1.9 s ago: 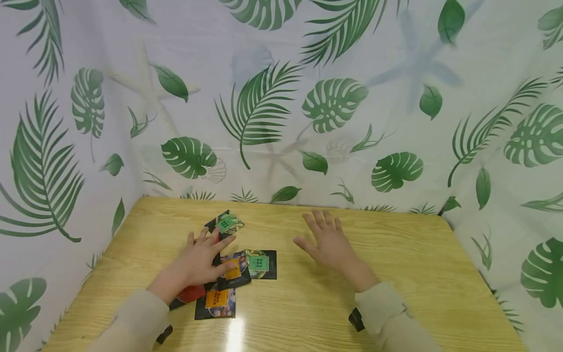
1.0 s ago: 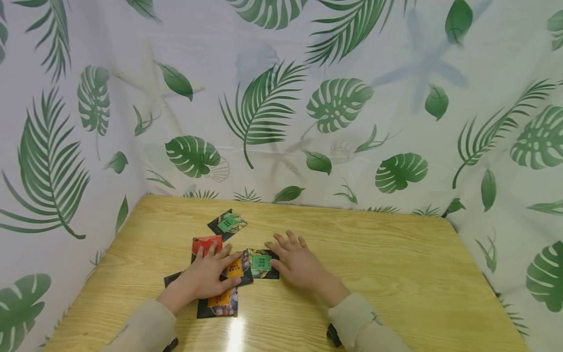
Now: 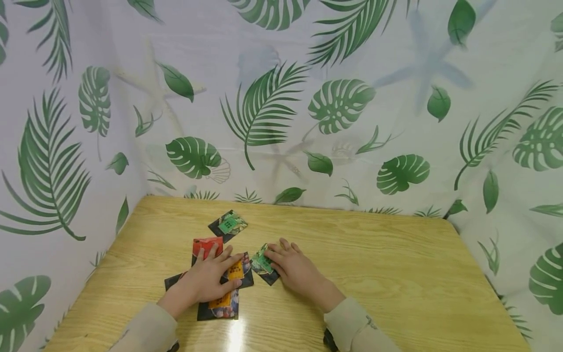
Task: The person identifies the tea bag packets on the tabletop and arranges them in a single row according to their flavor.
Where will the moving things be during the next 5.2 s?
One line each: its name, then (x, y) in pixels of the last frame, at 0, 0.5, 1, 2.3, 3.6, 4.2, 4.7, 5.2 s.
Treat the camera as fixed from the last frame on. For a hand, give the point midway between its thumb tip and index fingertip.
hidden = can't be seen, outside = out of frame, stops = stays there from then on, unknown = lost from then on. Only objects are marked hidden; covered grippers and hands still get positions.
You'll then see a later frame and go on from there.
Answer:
green-label tea bag packet: (267, 264) (265, 265) (275, 257) (319, 237) (333, 233) stops
right hand: (277, 251) (274, 253) (283, 246) (324, 229) (338, 225) stops

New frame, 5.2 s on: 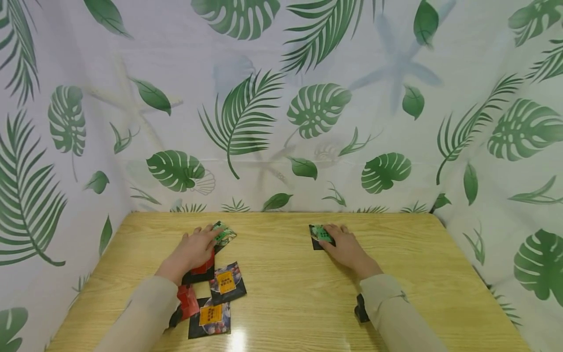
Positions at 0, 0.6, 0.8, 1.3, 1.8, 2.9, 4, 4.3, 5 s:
green-label tea bag packet: (218, 237) (219, 237) (220, 237) (222, 238) (232, 239) (255, 243) (267, 243) (275, 242) (283, 239)
left hand: (234, 229) (231, 230) (233, 230) (236, 231) (245, 231) (266, 232) (275, 234) (281, 234) (289, 230)

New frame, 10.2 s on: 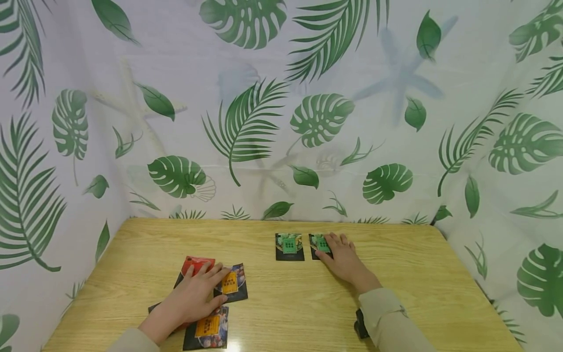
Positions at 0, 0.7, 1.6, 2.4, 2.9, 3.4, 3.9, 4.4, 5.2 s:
orange-label tea bag packet: (230, 284) (233, 277) (239, 271) (243, 260) (244, 254) (248, 251) (251, 248) (254, 247) (256, 247)
left hand: (243, 273) (246, 266) (254, 263) unknown

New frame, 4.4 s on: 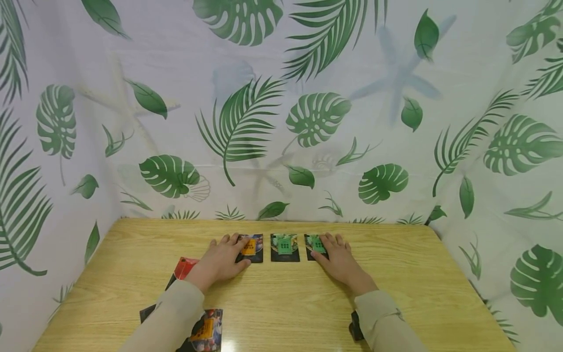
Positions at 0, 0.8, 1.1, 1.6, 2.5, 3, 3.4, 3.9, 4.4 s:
orange-label tea bag packet: (201, 330) (201, 330) (201, 330) (201, 330) (201, 330) (200, 330) (203, 323) (206, 318) (207, 318)
left hand: (261, 242) (263, 242) (263, 242) (254, 248) (244, 280) (241, 302) (242, 295) (243, 285) (233, 300)

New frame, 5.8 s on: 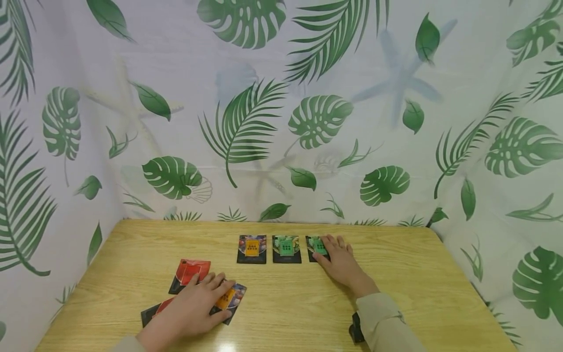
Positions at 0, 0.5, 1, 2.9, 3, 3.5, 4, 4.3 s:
orange-label tea bag packet: (223, 300) (222, 290) (217, 282) (215, 262) (215, 260) (217, 256) (218, 252) hidden
left hand: (247, 286) (245, 277) (240, 274) (234, 253) (235, 252) (236, 248) (238, 245) unknown

